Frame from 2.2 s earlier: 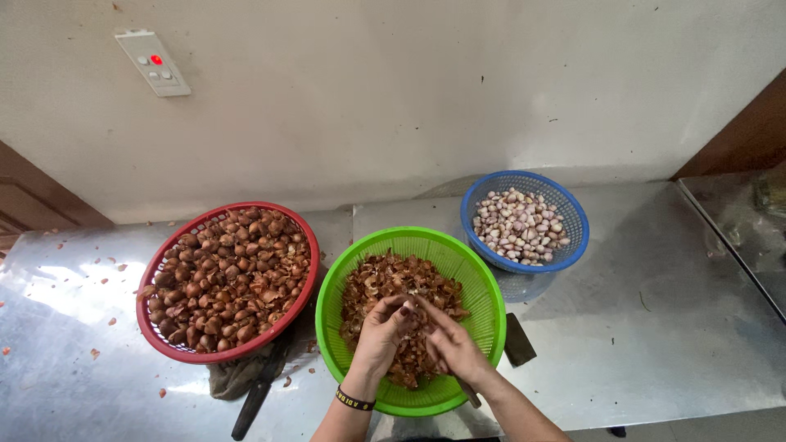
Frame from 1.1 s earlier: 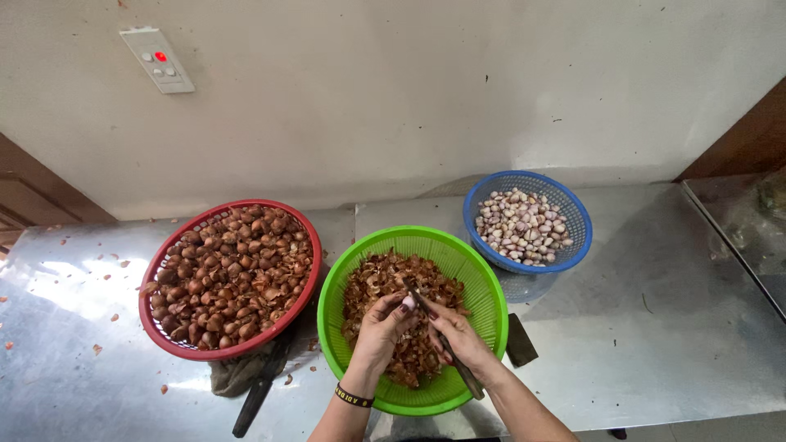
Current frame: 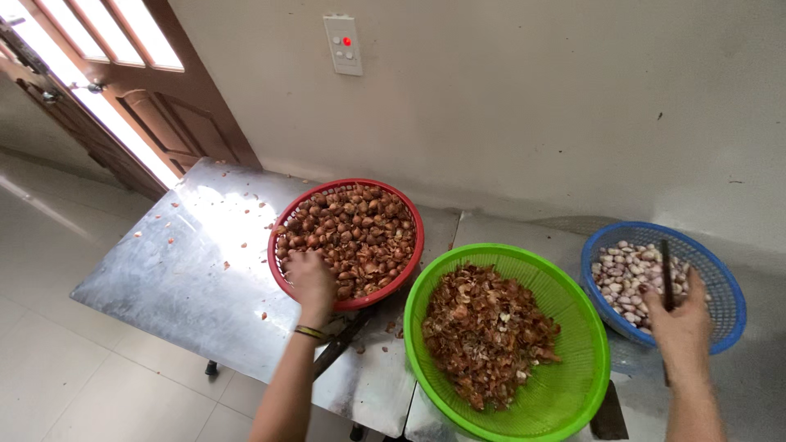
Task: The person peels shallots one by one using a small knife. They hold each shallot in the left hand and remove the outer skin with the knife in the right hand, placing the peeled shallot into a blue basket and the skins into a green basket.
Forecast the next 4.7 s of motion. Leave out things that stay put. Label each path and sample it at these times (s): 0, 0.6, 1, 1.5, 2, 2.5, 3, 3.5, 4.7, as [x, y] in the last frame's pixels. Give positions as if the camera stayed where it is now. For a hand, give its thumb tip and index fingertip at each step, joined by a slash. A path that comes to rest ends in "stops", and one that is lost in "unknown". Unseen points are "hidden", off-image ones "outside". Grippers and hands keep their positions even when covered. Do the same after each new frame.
small dark knife: [667, 301] [563, 357] [511, 378] [525, 381] [517, 371] [528, 378] [524, 385] [517, 375] [526, 380]
shallot: hidden hidden [482, 339] [504, 353] [496, 346] [497, 335] [483, 338] [489, 340] [493, 329]
left hand: [320, 259]/[317, 258] [325, 256]/[313, 250] [475, 346]/[482, 330] [500, 355]/[504, 353] [497, 339]/[510, 347] [502, 346]/[506, 342] [493, 345]/[497, 340] [502, 347]/[503, 346] [484, 322]/[494, 324]
right hand: [647, 292]/[686, 272] [555, 335]/[552, 314] [495, 344]/[503, 326] [505, 369]/[513, 357] [503, 366]/[514, 355] [515, 364]/[520, 341] [508, 383]/[515, 337] [505, 374]/[517, 343] [530, 360]/[524, 339]

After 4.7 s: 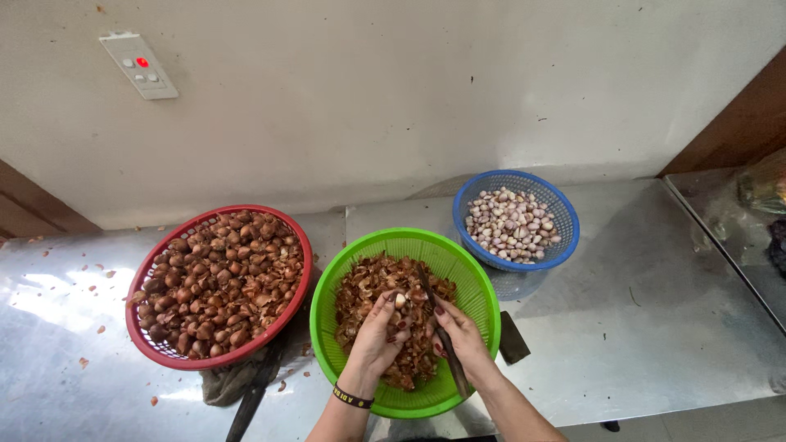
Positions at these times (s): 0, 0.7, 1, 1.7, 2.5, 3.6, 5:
left hand: [389, 297]/[399, 295] [396, 303]/[404, 294] [401, 309]/[407, 306] [394, 306]/[399, 295] [401, 311]/[404, 300] stops
right hand: [439, 313]/[430, 297] [425, 327]/[414, 300] [421, 328]/[415, 304] [434, 317]/[424, 295] [434, 324]/[415, 302] stops

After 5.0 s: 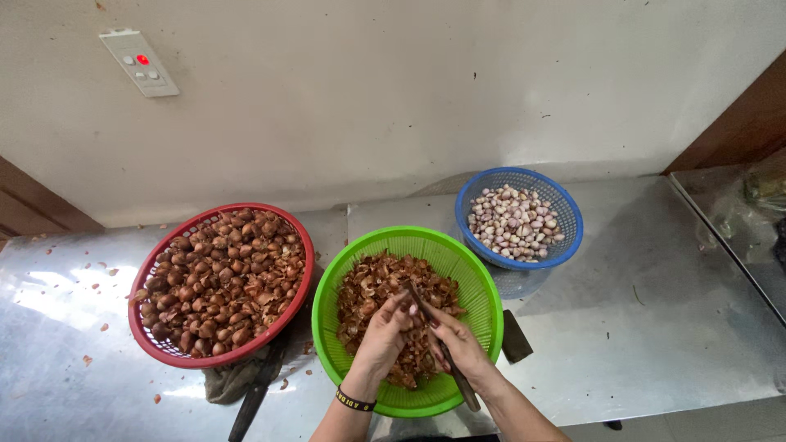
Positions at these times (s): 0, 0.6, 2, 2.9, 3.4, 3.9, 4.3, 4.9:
small dark knife: [441, 344] [434, 353] [437, 341] [445, 343] [514, 257] [426, 332] [425, 334] [429, 349]
shallot: [413, 309] [401, 304] [406, 305] [396, 306] [500, 237] hidden hidden hidden
shallot: hidden hidden hidden [393, 327] [408, 308] [399, 297] [394, 309] [402, 308]
left hand: [403, 308]/[412, 298] [398, 304]/[405, 302] [405, 309]/[411, 299] [385, 302]/[396, 301] [410, 307]/[408, 287] [399, 301]/[405, 288] [397, 307]/[398, 302] [401, 309]/[416, 303]
right hand: [435, 323]/[422, 302] [421, 337]/[421, 303] [431, 320]/[414, 298] [431, 321]/[423, 297] [483, 233]/[501, 213] [418, 333]/[417, 296] [410, 334]/[414, 300] [427, 328]/[416, 314]

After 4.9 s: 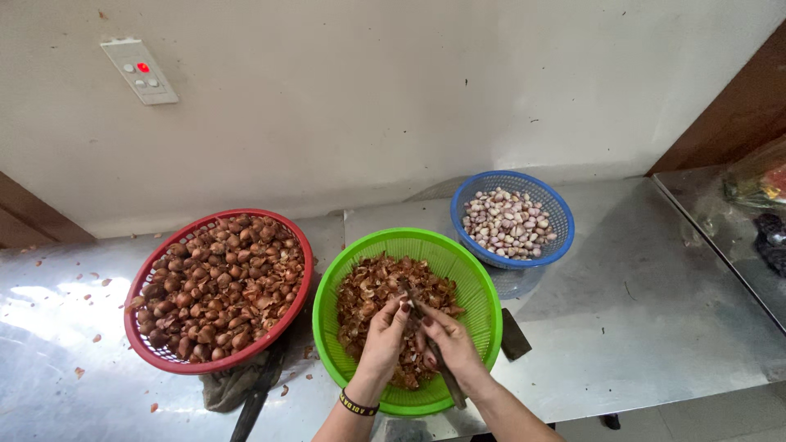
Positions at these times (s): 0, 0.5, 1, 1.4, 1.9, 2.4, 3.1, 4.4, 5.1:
small dark knife: [432, 344] [446, 345] [437, 342] [447, 344] [443, 351] [452, 349] [438, 344] [428, 338] [431, 351]
left hand: [404, 305]/[418, 298] [395, 308]/[400, 292] [396, 308]/[405, 301] [403, 313]/[407, 297] [407, 320]/[414, 306] [403, 313]/[405, 296] [405, 315]/[403, 295] [402, 314]/[403, 308] [397, 310]/[406, 307]
right hand: [429, 323]/[418, 310] [431, 330]/[427, 289] [425, 333]/[417, 303] [441, 314]/[439, 348] [436, 332]/[419, 312] [442, 328]/[434, 301] [426, 341]/[424, 305] [416, 340]/[418, 305] [423, 330]/[420, 299]

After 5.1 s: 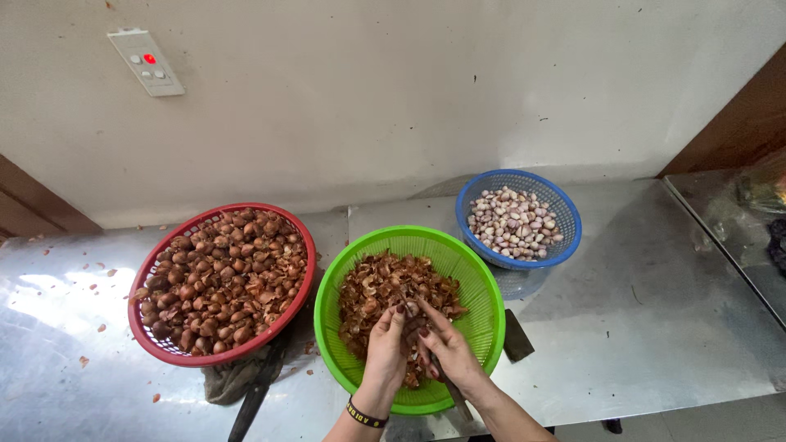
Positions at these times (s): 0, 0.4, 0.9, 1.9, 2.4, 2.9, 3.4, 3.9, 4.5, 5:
small dark knife: [432, 354] [444, 346] [443, 350] [442, 355] [459, 344] [437, 337] [549, 225] [470, 312] [427, 324] [429, 345]
left hand: [399, 311]/[408, 307] [403, 314]/[411, 310] [406, 314]/[412, 309] [404, 318]/[406, 316] [391, 312]/[404, 301] [418, 324]/[413, 304] [228, 256]/[222, 248] [205, 265]/[184, 262] [384, 314]/[390, 295] [390, 315]/[401, 299]
right hand: [424, 332]/[423, 300] [439, 322]/[418, 307] [433, 326]/[420, 304] [429, 340]/[421, 308] [448, 314]/[447, 291] [425, 348]/[422, 317] [534, 209]/[550, 191] [469, 280]/[447, 301] [412, 323]/[414, 295] [420, 354]/[417, 309]

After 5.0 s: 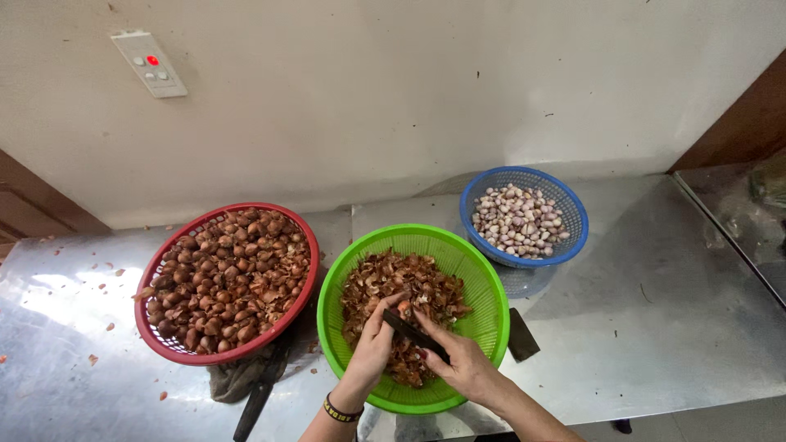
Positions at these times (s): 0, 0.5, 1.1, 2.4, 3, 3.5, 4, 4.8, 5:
small dark knife: [432, 346] [427, 339] [452, 339] [437, 338] [457, 340] [447, 348] [450, 350] [449, 352] [449, 345]
shallot: [404, 308] [398, 317] [402, 324] [416, 306] [409, 303] [414, 308] [417, 312] stops
left hand: [393, 315]/[404, 299] [395, 319]/[409, 308] [395, 314]/[415, 308] [418, 309]/[422, 303] [403, 307]/[408, 295] [409, 313]/[414, 305] [413, 317]/[418, 309] stops
right hand: [424, 355]/[420, 310] [418, 345]/[419, 317] [444, 311]/[438, 301] [438, 320]/[425, 307] [449, 320]/[447, 292] [444, 333]/[428, 310] [447, 333]/[428, 313] [444, 336]/[431, 313] [446, 329]/[432, 308]

